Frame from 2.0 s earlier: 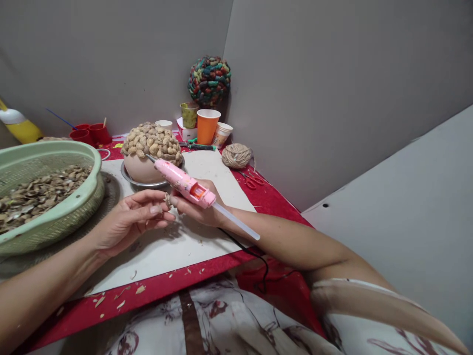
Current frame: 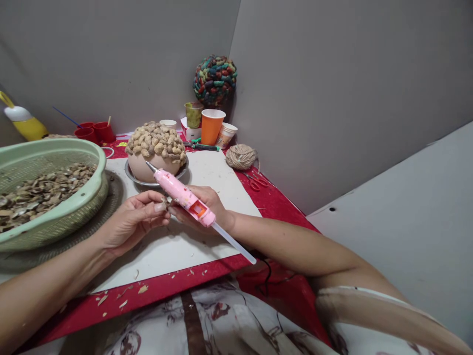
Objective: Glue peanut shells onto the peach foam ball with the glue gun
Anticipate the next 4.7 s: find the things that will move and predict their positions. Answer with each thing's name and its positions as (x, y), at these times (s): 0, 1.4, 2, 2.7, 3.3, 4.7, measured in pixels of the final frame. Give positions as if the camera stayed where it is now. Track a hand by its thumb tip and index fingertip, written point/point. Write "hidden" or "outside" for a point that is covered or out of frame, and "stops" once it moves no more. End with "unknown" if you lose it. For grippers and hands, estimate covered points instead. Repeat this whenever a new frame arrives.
pink hot glue gun: (184, 197) (184, 182) (183, 188) (189, 188) (215, 161) (195, 207)
peanut shell piece: (168, 201) (166, 203) (168, 211) (158, 187) stops
left hand: (167, 210)/(165, 203) (169, 212)/(162, 203) (160, 218)/(169, 211) (157, 193)/(152, 189) (157, 193)/(154, 189) (160, 189)/(154, 187)
right hand: (167, 217)/(178, 212) (165, 209)/(173, 207) (168, 209)/(175, 213) (168, 207)/(178, 208) (193, 170)/(195, 179) (181, 217)/(201, 215)

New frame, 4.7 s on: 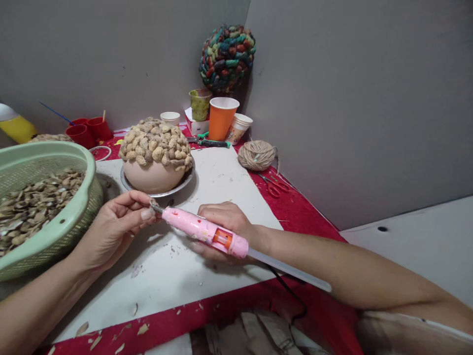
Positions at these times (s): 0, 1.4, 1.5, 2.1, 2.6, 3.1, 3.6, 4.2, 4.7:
left hand: (158, 212)/(151, 204) (158, 214)/(149, 204) (157, 212)/(149, 204) (153, 211)/(144, 202) (152, 208)/(142, 199) (153, 210)/(143, 201) (159, 212)/(149, 206) (155, 209)/(146, 202) (150, 204)/(142, 200)

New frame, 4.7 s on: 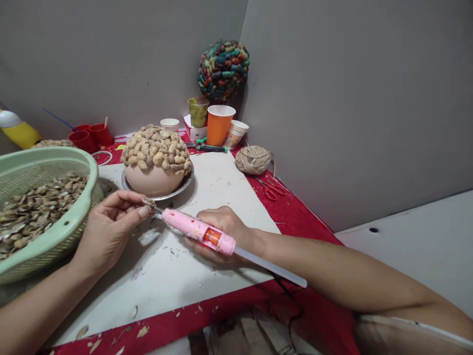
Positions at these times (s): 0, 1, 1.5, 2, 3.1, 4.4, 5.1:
pink hot glue gun: (197, 231) (199, 230) (224, 203) (190, 97) (174, 115) stops
peanut shell piece: (149, 203) (147, 201) (153, 209) (162, 221) (118, 167) (137, 170) (138, 170)
left hand: (151, 206)/(143, 202) (149, 205)/(140, 201) (154, 214)/(148, 210) (168, 229)/(158, 221) (131, 174)/(120, 175) (139, 174)/(136, 174) (143, 173)/(139, 173)
right hand: (186, 242)/(208, 242) (186, 241)/(205, 242) (203, 208)/(222, 221) (153, 113)/(157, 116) (160, 140)/(149, 109) (159, 139)/(146, 110) (160, 141)/(146, 111)

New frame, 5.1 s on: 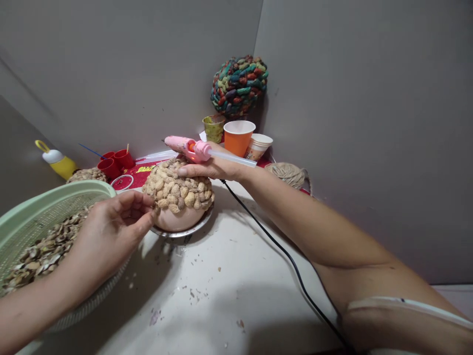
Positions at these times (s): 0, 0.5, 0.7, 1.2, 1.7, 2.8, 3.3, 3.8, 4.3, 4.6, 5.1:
peach foam ball covered with shells: (178, 195) (175, 199) (174, 199) (173, 200) (172, 200) (172, 200) (172, 200) (173, 200) (172, 199) stops
left hand: (160, 214)/(157, 212) (156, 223)/(152, 207) (146, 227)/(143, 218) (148, 212)/(137, 190) (156, 209)/(145, 186) (152, 215)/(144, 188) (156, 214)/(146, 188) (157, 213)/(146, 187) (165, 214)/(146, 186) (165, 222)/(141, 191) (162, 253)/(149, 221)

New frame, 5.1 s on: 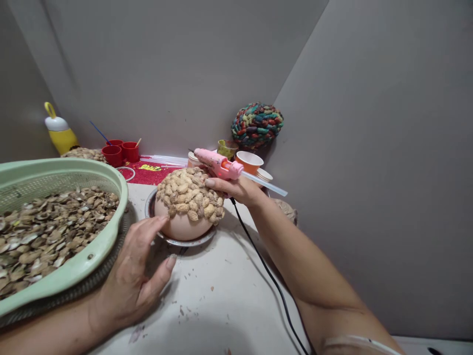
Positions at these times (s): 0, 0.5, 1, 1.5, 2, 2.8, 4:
pink hot glue gun: (219, 164) (219, 163) (218, 163) (219, 164) (256, 134) (227, 221) (229, 231)
left hand: (165, 255)/(171, 218) (162, 243)/(172, 216) (166, 213)/(157, 185) (170, 209)/(165, 182) (168, 208)/(168, 187) (173, 216)/(168, 191) (175, 216)/(170, 192)
right hand: (203, 182)/(191, 152) (204, 183)/(192, 152) (204, 183)/(191, 151) (204, 181)/(193, 152) (239, 141)/(215, 134) (206, 240)/(195, 213) (210, 253)/(195, 236)

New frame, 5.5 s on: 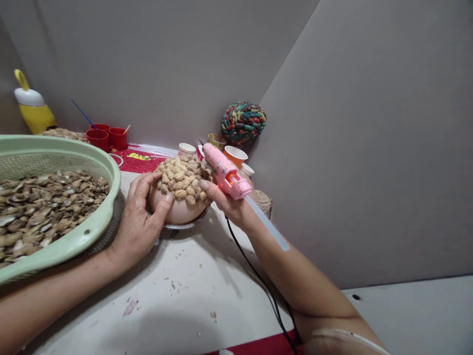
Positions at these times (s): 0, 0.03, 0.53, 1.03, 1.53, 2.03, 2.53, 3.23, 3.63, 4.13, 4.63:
pink hot glue gun: (225, 173) (227, 173) (230, 179) (246, 186) (257, 191) (247, 193) (244, 192) (242, 192) (241, 191) (242, 192) (245, 196)
peach foam ball covered with shells: (181, 189) (181, 189) (182, 189) (179, 189) (179, 185) (179, 185) (180, 184) (178, 193) (176, 192) (177, 195) (177, 198)
shallow metal dish: (180, 210) (180, 210) (180, 210) (180, 210) (180, 210) (180, 210) (180, 205) (181, 216) (180, 215) (183, 219) (181, 225)
left hand: (169, 194)/(163, 176) (169, 194)/(163, 176) (157, 187)/(160, 173) (164, 218)/(161, 178) (179, 276)/(213, 279) (172, 233)/(186, 231) (169, 226)/(174, 227) (166, 241)/(170, 247) (167, 239)/(169, 246) (170, 246)/(173, 252) (180, 289)/(196, 286)
right hand: (199, 180)/(196, 160) (197, 181)/(196, 161) (197, 187)/(199, 173) unknown

